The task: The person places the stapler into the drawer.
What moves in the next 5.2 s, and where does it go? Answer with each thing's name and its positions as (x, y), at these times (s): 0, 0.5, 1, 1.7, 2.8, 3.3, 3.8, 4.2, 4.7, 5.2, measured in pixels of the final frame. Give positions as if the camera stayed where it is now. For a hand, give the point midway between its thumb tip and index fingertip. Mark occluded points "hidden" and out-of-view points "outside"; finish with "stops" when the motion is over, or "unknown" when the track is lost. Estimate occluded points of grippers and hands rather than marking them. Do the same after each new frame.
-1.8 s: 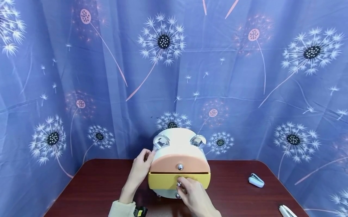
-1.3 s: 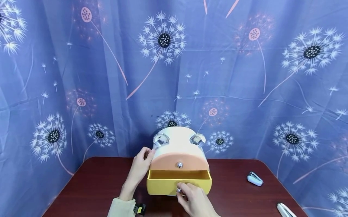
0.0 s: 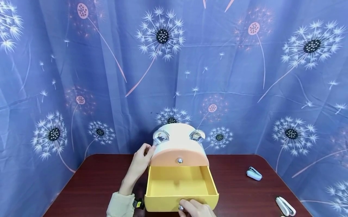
white mini stapler: hidden hidden hidden hidden hidden hidden (281, 214) (263, 194) (236, 178) (205, 172)
right hand: (181, 207) (182, 212) (181, 214) (247, 190) unknown

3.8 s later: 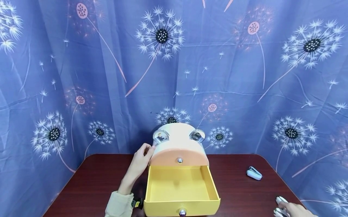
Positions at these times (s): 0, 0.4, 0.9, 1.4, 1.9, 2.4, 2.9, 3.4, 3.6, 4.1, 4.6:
white mini stapler: (281, 213) (263, 194) (236, 178) (205, 172) (177, 181) (172, 191) (166, 192) stops
right hand: (278, 213) (257, 195) (232, 179) (204, 173) (180, 182) (174, 192) (167, 194) (164, 197) (165, 196) (175, 189) (199, 167)

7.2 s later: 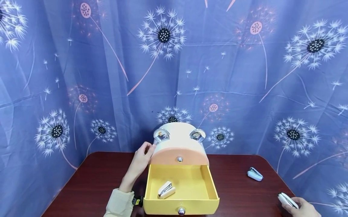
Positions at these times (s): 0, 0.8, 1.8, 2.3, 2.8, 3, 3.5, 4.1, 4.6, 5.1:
white mini stapler: (288, 202) (280, 181) (215, 169) (200, 174) (194, 178) (191, 183) (183, 191) (179, 189) stops
right hand: (288, 203) (278, 181) (216, 170) (201, 174) (194, 181) (192, 184) (183, 191) (181, 188) (197, 181) (225, 162)

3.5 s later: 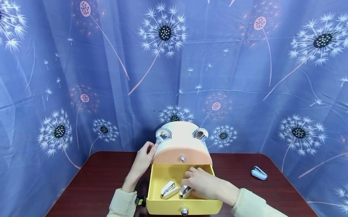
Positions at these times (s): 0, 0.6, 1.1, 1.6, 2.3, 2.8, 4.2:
right hand: (186, 191) (184, 188) (200, 182) (229, 161) (251, 161) (254, 167) (256, 170)

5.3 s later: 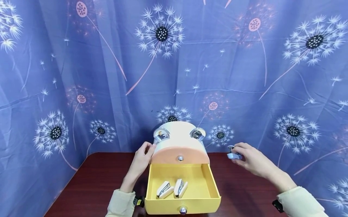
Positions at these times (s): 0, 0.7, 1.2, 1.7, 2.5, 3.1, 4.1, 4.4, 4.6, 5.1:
light blue mini stapler: (235, 154) (209, 164) (196, 177) (193, 187) stops
right hand: (234, 159) (210, 171) (199, 183) (198, 190) (194, 193) (187, 194) (182, 213) (181, 212) (180, 212) (179, 202)

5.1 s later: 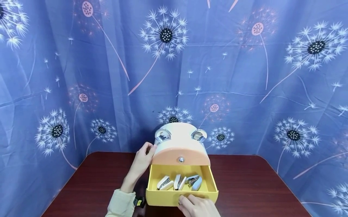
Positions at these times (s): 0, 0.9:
yellow drawer: (182, 186) (180, 174)
right hand: (180, 204) (179, 180)

